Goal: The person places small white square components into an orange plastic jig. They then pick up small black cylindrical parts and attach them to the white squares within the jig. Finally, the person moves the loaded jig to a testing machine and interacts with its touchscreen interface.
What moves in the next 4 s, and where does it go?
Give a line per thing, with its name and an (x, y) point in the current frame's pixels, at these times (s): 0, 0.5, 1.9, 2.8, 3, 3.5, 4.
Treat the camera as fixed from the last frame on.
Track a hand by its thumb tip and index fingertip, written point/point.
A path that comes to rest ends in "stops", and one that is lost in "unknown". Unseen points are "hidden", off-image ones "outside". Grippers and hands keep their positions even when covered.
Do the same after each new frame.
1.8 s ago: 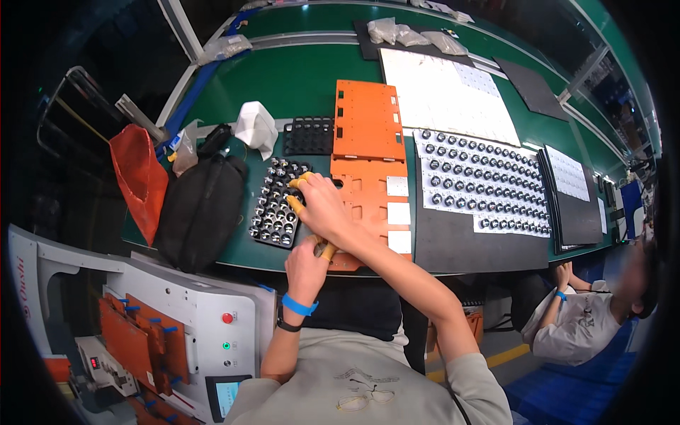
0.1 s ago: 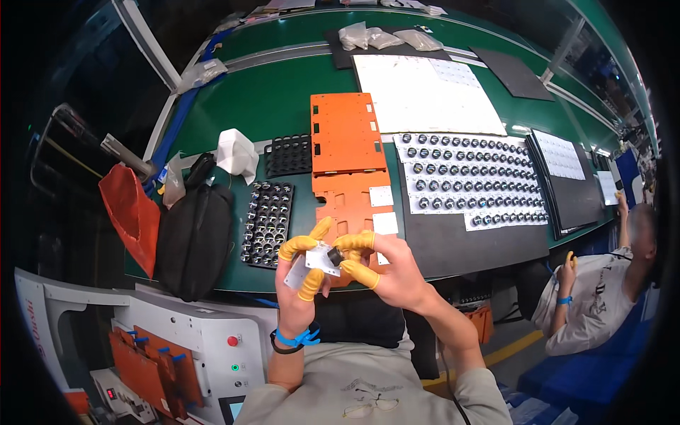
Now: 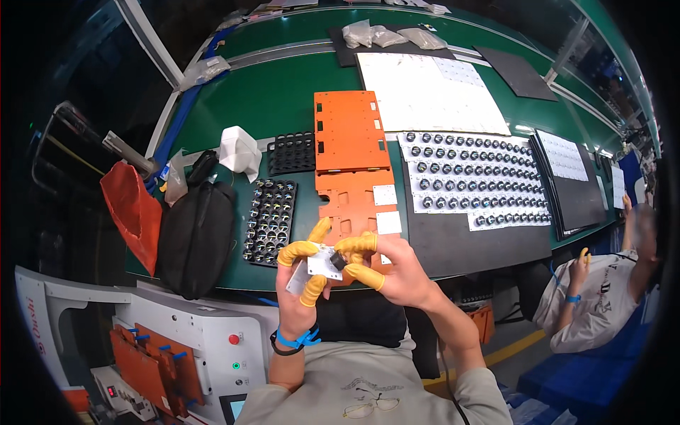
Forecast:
small white square plate: (324, 263) (320, 275) (336, 266) (329, 229) stops
small black cylindrical part: (338, 260) (331, 276) (341, 261) hidden hidden hidden hidden
left hand: (319, 273)/(312, 243) (312, 282)/(314, 254) (342, 268)/(334, 252) (320, 229)/(311, 231) (320, 230)/(312, 232) (317, 254)/(305, 250) (277, 278)/(297, 261)
right hand: (351, 270)/(341, 250) (342, 284)/(337, 262) (352, 268)/(357, 258) (369, 245)/(371, 226) (364, 249)/(365, 230) (290, 208)/(291, 196) (272, 182)/(275, 173)

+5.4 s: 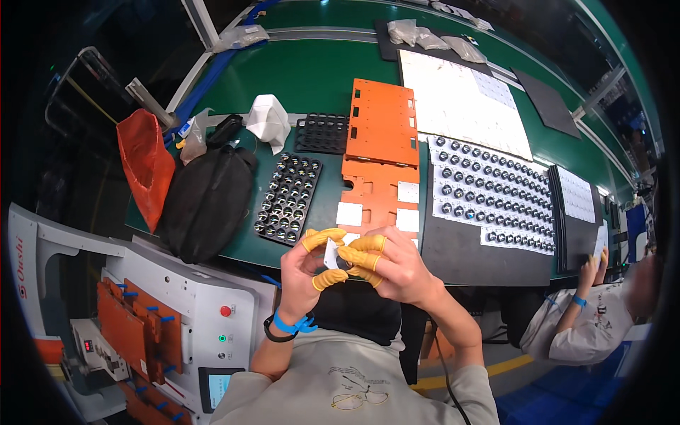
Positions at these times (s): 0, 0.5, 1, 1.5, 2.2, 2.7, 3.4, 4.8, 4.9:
orange hinged plastic jig: (380, 175) (380, 175) (380, 175) (380, 175) (380, 175) (380, 175) (378, 212) (397, 199) (370, 201)
small white square plate: (334, 254) (342, 233) (390, 236) (376, 253) (347, 185) (348, 187) hidden hidden hidden
small black cylindrical part: (344, 260) (352, 231) (386, 228) (374, 247) hidden hidden hidden hidden hidden
left hand: (347, 275)/(337, 233) (361, 242)/(338, 213) (393, 269)/(373, 229) (368, 254)/(368, 240) (338, 182)/(328, 187) (340, 186)/(330, 193) (318, 225)/(314, 219) (361, 303)/(344, 254) (345, 311)/(319, 257)
right hand: (363, 268)/(349, 253) (355, 249)/(363, 232) (381, 238)/(389, 219) (374, 258)/(377, 233) (389, 254)/(389, 226) (402, 147)/(415, 130) (417, 233)/(411, 213) (439, 256)/(434, 227) (420, 273)/(419, 228)

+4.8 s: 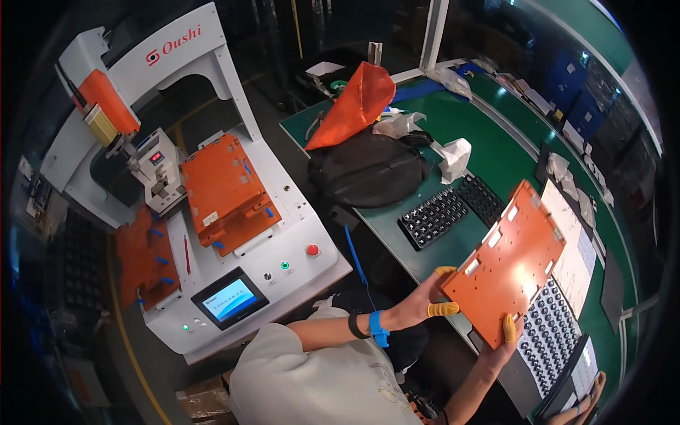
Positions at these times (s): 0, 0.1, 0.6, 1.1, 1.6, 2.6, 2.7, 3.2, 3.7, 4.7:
orange hinged plastic jig: (508, 263) (501, 250) (239, 223) (131, 255) (136, 237) (131, 248) (132, 249) stops
left hand: (452, 309)/(460, 272) (448, 303)/(453, 259) (192, 298)/(191, 263) (116, 291)/(111, 280) (119, 267)/(120, 259) (111, 280)/(122, 276) (112, 284)/(120, 278) (124, 283)/(119, 272) (168, 286)/(145, 289) (262, 318)/(232, 313)
right hand: (507, 316)/(511, 300) (501, 311)/(510, 288) (346, 347)/(325, 323) (362, 341)/(349, 333) (365, 315)/(351, 309) (358, 304)/(347, 302) (358, 304)/(347, 302) (373, 291)/(364, 293) (367, 301)/(359, 301) (386, 301)/(376, 296)

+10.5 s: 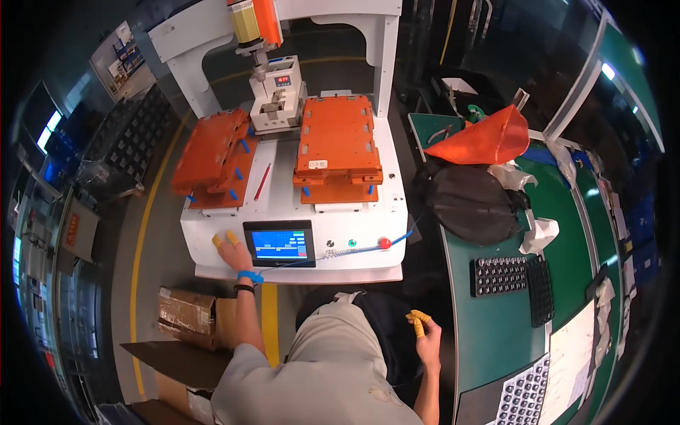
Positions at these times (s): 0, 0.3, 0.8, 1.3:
left hand: (229, 234)/(220, 235) (235, 234)/(224, 237) (244, 223)/(230, 221) (337, 187)/(345, 195)

